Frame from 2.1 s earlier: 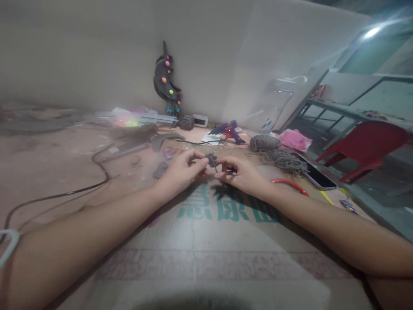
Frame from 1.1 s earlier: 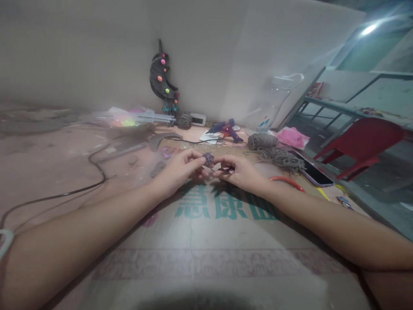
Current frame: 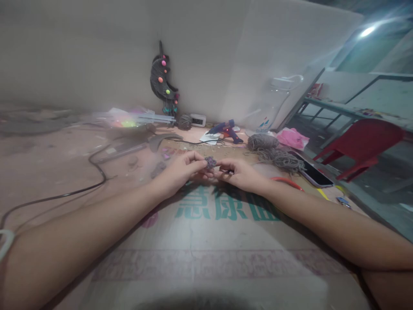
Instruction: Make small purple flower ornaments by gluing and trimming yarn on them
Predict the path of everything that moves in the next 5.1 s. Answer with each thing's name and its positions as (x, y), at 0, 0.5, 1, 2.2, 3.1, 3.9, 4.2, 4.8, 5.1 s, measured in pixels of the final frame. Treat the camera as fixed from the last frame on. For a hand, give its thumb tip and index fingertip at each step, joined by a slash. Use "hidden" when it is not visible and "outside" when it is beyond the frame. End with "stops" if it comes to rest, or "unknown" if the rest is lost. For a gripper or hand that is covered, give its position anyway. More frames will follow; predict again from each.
small pink-handled thread snips: (226, 171) (226, 173) (224, 176) (217, 158) (217, 158) (216, 158) (216, 157) (218, 159) (217, 156)
right hand: (211, 176)/(207, 173) (211, 178)/(209, 176) (213, 181)/(214, 179) (227, 161)/(214, 150) (226, 163)/(213, 153) (226, 162)/(213, 150) (226, 162)/(215, 152) (225, 163)/(215, 155) (227, 160)/(216, 150)

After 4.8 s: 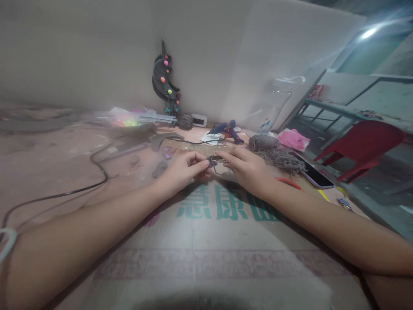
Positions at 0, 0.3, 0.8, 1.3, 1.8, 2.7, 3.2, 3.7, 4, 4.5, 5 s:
purple flower ornament with gray yarn: (212, 161) (211, 161) (211, 158) (216, 164) (224, 153) (217, 164) (216, 166) (216, 168) (216, 166) (214, 166) (209, 160)
left hand: (213, 162)/(206, 167) (212, 162)/(206, 166) (209, 161)/(206, 164) (216, 163)/(215, 161) (201, 159)/(202, 149) (217, 168)/(213, 167) (214, 167)/(213, 170) (215, 169)/(216, 168) (215, 170)/(216, 170) (213, 168)/(215, 170) (209, 165)/(209, 163)
right hand: (227, 163)/(217, 155) (229, 160)/(217, 150) (228, 154)/(222, 147) (219, 166)/(218, 168) (227, 153)/(230, 162) (218, 169)/(218, 172) (218, 169)/(217, 169) (218, 170)/(218, 172) (219, 166)/(220, 169) (219, 169)/(217, 167) (226, 159)/(225, 156)

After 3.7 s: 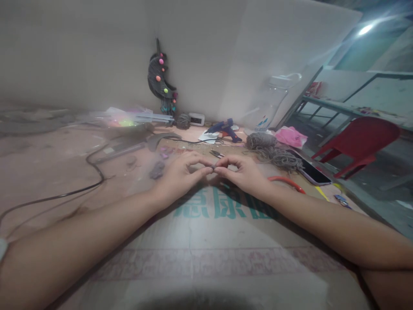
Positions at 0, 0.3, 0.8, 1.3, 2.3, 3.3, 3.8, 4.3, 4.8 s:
purple flower ornament with gray yarn: (214, 167) (213, 164) (211, 165) (206, 159) (205, 162) stops
left hand: (213, 168)/(213, 167) (213, 169)/(213, 169) (211, 167)/(212, 169) (207, 164)/(206, 162) (205, 163)/(206, 163) (207, 164)/(209, 165) (209, 165)/(210, 165) (205, 163)/(207, 163) (200, 163)/(205, 163)
right hand: (215, 169)/(215, 171) (216, 164)/(217, 168) (216, 168)/(214, 165) (223, 157)/(222, 154) (231, 151)/(219, 144) (225, 162)/(213, 158) (225, 161)/(213, 159) (229, 157)/(217, 153) (227, 161)/(216, 156)

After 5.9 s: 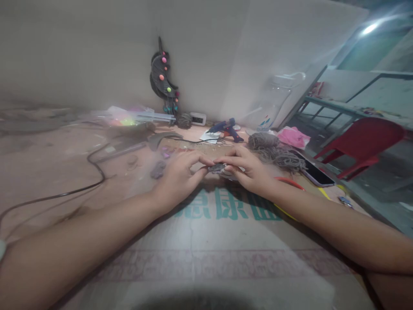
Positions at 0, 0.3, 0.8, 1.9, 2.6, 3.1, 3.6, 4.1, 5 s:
purple flower ornament with gray yarn: (215, 169) (215, 170) (214, 169) (214, 168) (215, 171) (214, 167) (215, 172) (213, 165) (202, 183)
small pink-handled thread snips: (221, 165) (221, 166) (231, 153) (220, 164) (220, 166) (230, 151) (228, 164) (226, 157) (223, 148)
left hand: (205, 168)/(211, 168) (206, 169)/(211, 168) (204, 168)/(211, 168) (204, 168)/(208, 168) (205, 170)/(209, 169) (203, 167)/(208, 167) (206, 168)/(212, 163) (210, 167)/(208, 173) (178, 162)/(177, 168)
right hand: (225, 167)/(214, 163) (226, 166)/(214, 163) (234, 154)/(222, 152) (223, 167)/(214, 164) (223, 167)/(216, 166) (227, 152)/(227, 159) (217, 171)/(223, 177) (224, 158)/(220, 160) (228, 152)/(222, 146)

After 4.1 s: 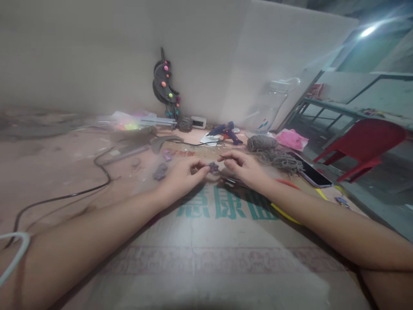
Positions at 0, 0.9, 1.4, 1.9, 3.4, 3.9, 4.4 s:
purple flower ornament with gray yarn: (213, 167) (201, 183) stops
small pink-handled thread snips: (225, 159) (222, 151) (221, 160) hidden (193, 161) hidden hidden
left hand: (210, 169)/(208, 174) (179, 164)/(178, 169) (147, 129)/(143, 141) (199, 138)/(197, 143) (185, 159)/(185, 161) unknown
right hand: (223, 160)/(220, 162) (228, 155)/(221, 149) (227, 160)/(222, 154) (201, 153)/(193, 142) unknown

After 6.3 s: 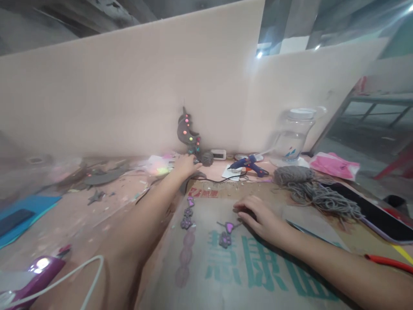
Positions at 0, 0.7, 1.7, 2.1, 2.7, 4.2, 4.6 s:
left hand: (201, 163)/(196, 159) (182, 170)/(179, 169) (196, 157)/(197, 158) (194, 167)/(196, 163) (191, 165)/(194, 163) (197, 174)/(198, 169) unknown
right hand: (239, 213)/(236, 212) (240, 216)/(236, 215) (239, 217)/(235, 217) (240, 216)/(235, 217) (210, 165)/(214, 174) (260, 201)/(266, 206) (250, 231)/(242, 218)

